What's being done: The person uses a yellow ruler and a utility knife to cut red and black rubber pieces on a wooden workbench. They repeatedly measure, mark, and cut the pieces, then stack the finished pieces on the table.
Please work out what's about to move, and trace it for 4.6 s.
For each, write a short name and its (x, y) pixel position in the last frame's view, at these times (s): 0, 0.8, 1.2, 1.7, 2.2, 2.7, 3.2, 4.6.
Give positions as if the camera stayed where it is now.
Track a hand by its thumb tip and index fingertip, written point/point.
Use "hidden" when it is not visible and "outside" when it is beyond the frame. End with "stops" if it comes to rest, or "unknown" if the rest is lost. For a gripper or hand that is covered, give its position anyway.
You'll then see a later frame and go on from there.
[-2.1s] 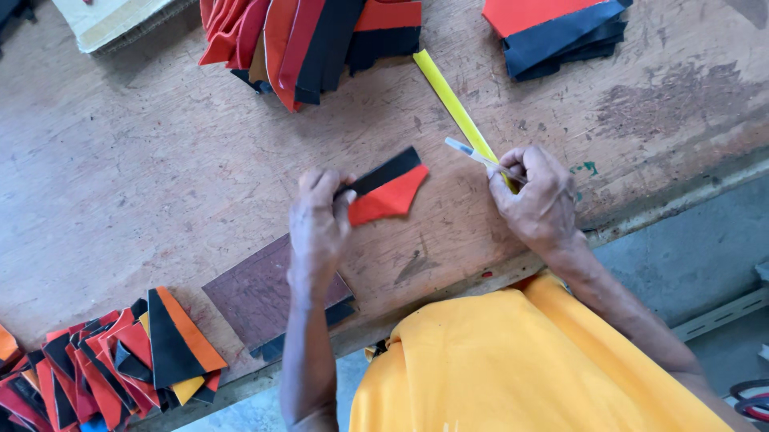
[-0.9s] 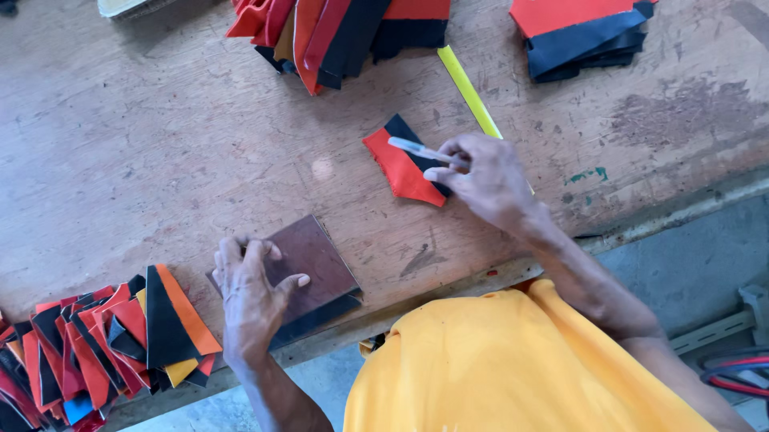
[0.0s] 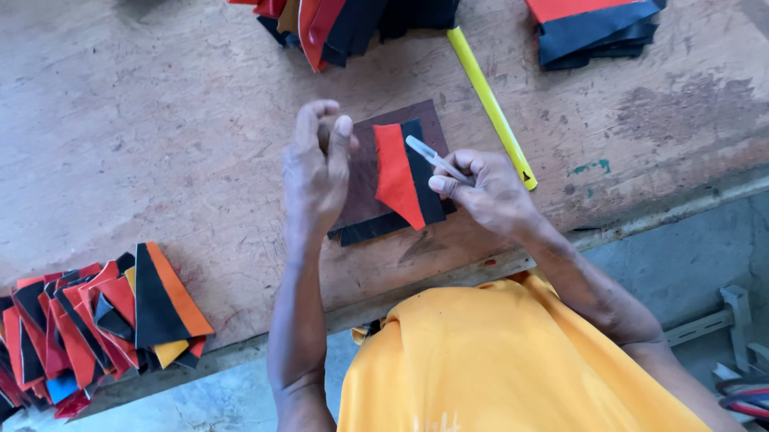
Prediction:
pointed red and black rubber piece: (406, 172) (384, 187) (380, 186) (380, 186) (382, 189) (405, 206) (406, 180) (366, 181)
clear pen: (440, 162) (433, 180) (428, 188) (429, 189) (450, 176) (455, 155) (453, 171) (449, 158)
left hand: (358, 131)/(341, 110) (378, 187)/(348, 160) (378, 187)/(348, 155) (378, 187)/(347, 158) (380, 190)/(359, 165) (402, 183)/(409, 164) (391, 193)/(367, 162) (375, 203)/(365, 188)
right hand: (431, 182)/(436, 183) (421, 211)/(435, 179) (419, 214)/(435, 182) (420, 215)/(437, 184) (438, 188)/(448, 179) (440, 196)/(436, 182) (429, 215)/(431, 211) (432, 197)/(433, 185)

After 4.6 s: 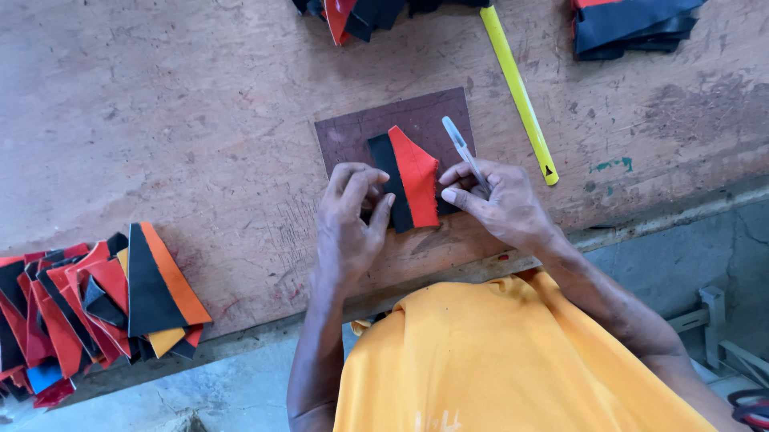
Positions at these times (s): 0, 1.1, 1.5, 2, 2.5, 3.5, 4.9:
pointed red and black rubber piece: (405, 178) (474, 180) (474, 180) (474, 180) (474, 180) (437, 163) (518, 127)
brown rectangular piece with black edge: (394, 127) (379, 164) (389, 172) (404, 184) (326, 213) stops
yellow ruler: (520, 96) (519, 101) (510, 104) (504, 98) (492, 104) (433, 108) (458, 167)
clear pen: (466, 155) (550, 150) (533, 147) (555, 141) (544, 149) (480, 143) (473, 215)
left hand: (389, 198)/(381, 181) (373, 158)/(302, 119) (312, 141)/(293, 130) (361, 167)/(335, 156) (441, 66)/(449, 20) (401, 154)/(394, 135) (451, 158)/(444, 121)
right hand: (446, 194)/(447, 181) (544, 172)/(558, 158) (529, 178)/(540, 169) (556, 171)/(567, 162) (546, 183)/(557, 171) (464, 187)/(457, 159) (475, 243)/(486, 244)

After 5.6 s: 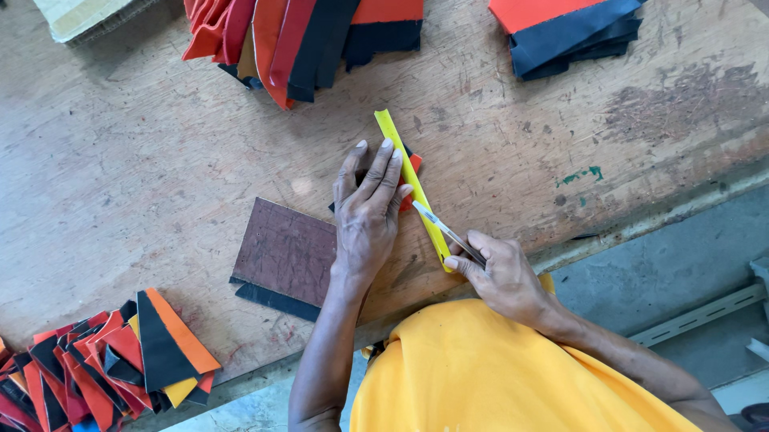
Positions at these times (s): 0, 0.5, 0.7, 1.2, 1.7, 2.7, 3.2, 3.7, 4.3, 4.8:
yellow ruler: (415, 191) (416, 192) (414, 192) (419, 190) (458, 146) (419, 189) stops
clear pen: (447, 232) (442, 237) (440, 237) (460, 229) (518, 195) (461, 230) (448, 236) (462, 229) stops
left hand: (408, 186)/(399, 154) (403, 187)/(399, 155) (401, 186)/(399, 155) (404, 187)/(395, 152) (414, 194)/(384, 150) (405, 196)/(401, 157) stops
right hand: (448, 262)/(458, 262) (447, 264)/(459, 261) (445, 266)/(460, 264) (460, 258)/(468, 256) (508, 227)/(507, 225) (460, 256)/(462, 250) (447, 264)/(451, 263) (459, 259)/(463, 257) stops

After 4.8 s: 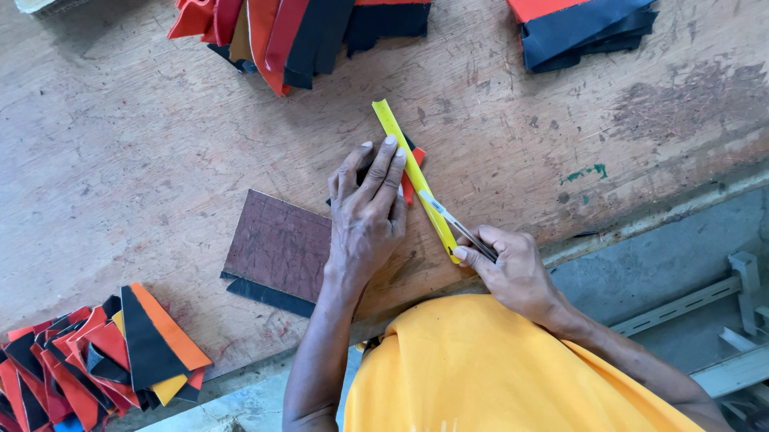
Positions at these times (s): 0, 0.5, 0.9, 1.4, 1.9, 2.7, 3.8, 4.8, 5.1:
pointed red and black rubber piece: (405, 178) (405, 176) (403, 175) (404, 175) (403, 176) (404, 176) (394, 171) (322, 137) (319, 133)
yellow ruler: (417, 182) (415, 182) (412, 179) (407, 176) (405, 178) (407, 180) (478, 121) (492, 140) (506, 133)
clear pen: (455, 224) (451, 227) (536, 152) (486, 148) (475, 119) (470, 124) (499, 133) (435, 165) (522, 141)
left hand: (397, 191)/(400, 150) (407, 183)/(400, 149) (419, 185)/(395, 146) (421, 188)/(395, 146) (421, 188)/(394, 143) (420, 189)/(395, 145) (372, 171)/(361, 161) (316, 176)/(285, 141) (319, 175)/(286, 140)
right hand: (456, 252)/(462, 250) (454, 255)/(469, 255) (478, 167)/(469, 160) (436, 158)/(436, 153) (424, 136)/(429, 131) (421, 130)/(426, 126) (492, 160)/(515, 154) (427, 186)/(435, 164) (507, 181)/(542, 141)

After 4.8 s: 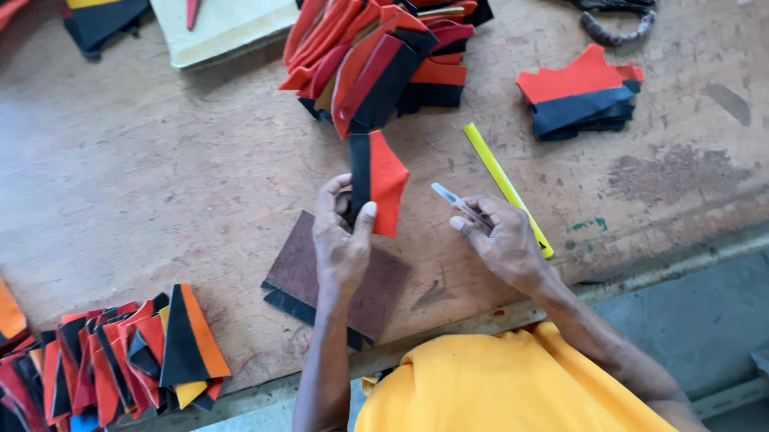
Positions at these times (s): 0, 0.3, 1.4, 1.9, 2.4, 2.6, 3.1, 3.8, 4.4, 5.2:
pointed red and black rubber piece: (376, 181) (373, 180) (569, 130) (541, 137) stops
yellow ruler: (508, 190) (519, 186) (519, 218) (517, 202) (517, 196) (519, 195) (513, 186) (505, 183) (511, 175) (454, 221)
clear pen: (463, 208) (532, 193) (525, 242) (526, 240) (525, 235) (530, 235) (530, 239) (525, 236) (528, 233) (460, 263)
dark red and black rubber strip: (376, 84) (376, 84) (376, 84) (376, 84) (376, 84) (419, 72) (402, 134) (447, 189) (447, 186) (441, 200)
curved orange-red and black rubber piece: (352, 77) (352, 77) (352, 77) (352, 77) (352, 77) (352, 77) (352, 77) (412, 130) (363, 110) (363, 110)
left hand: (372, 204)/(353, 176) (373, 205)/(353, 176) (561, 137)/(590, 81) (482, 155)/(476, 130) (454, 123)/(441, 100) (399, 89)/(376, 68) (390, 139)/(381, 123) (403, 159)/(375, 143) (435, 212)/(417, 195) (437, 222)/(428, 187)
right hand: (456, 223)/(462, 208) (521, 224)/(548, 193) (533, 256)/(536, 242) (535, 253)/(541, 241) (532, 242)/(543, 224) (532, 242)/(544, 224) (528, 237)/(538, 218) (521, 232)/(531, 215) (522, 228)/(533, 210) (474, 267)/(475, 231)

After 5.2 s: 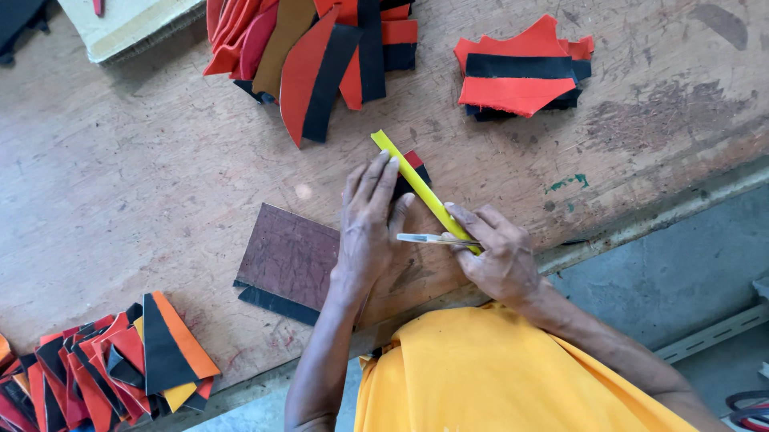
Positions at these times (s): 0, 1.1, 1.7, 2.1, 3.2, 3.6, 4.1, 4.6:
yellow ruler: (427, 194) (427, 187) (427, 190) (425, 191) (418, 189) (419, 191) (419, 188) (436, 181)
clear pen: (437, 239) (431, 246) (507, 176) (498, 178) (467, 145) (467, 148) (430, 193) (471, 199)
dark red and black rubber strip: (411, 173) (407, 176) (405, 180) (403, 180) (393, 179) (394, 180) (396, 178) (382, 182)
left hand: (408, 198)/(394, 160) (426, 196)/(407, 157) (428, 198)/(407, 157) (427, 198)/(405, 157) (420, 195)/(401, 156) (420, 195)/(401, 156) (417, 195)/(395, 153) (377, 210)/(347, 182)
right hand: (454, 240)/(451, 203) (440, 240)/(442, 195) (477, 204)/(461, 201) (453, 183)/(454, 176) (426, 157)/(428, 150) (425, 155)/(426, 146) (437, 220)/(453, 193) (480, 227)/(493, 207)

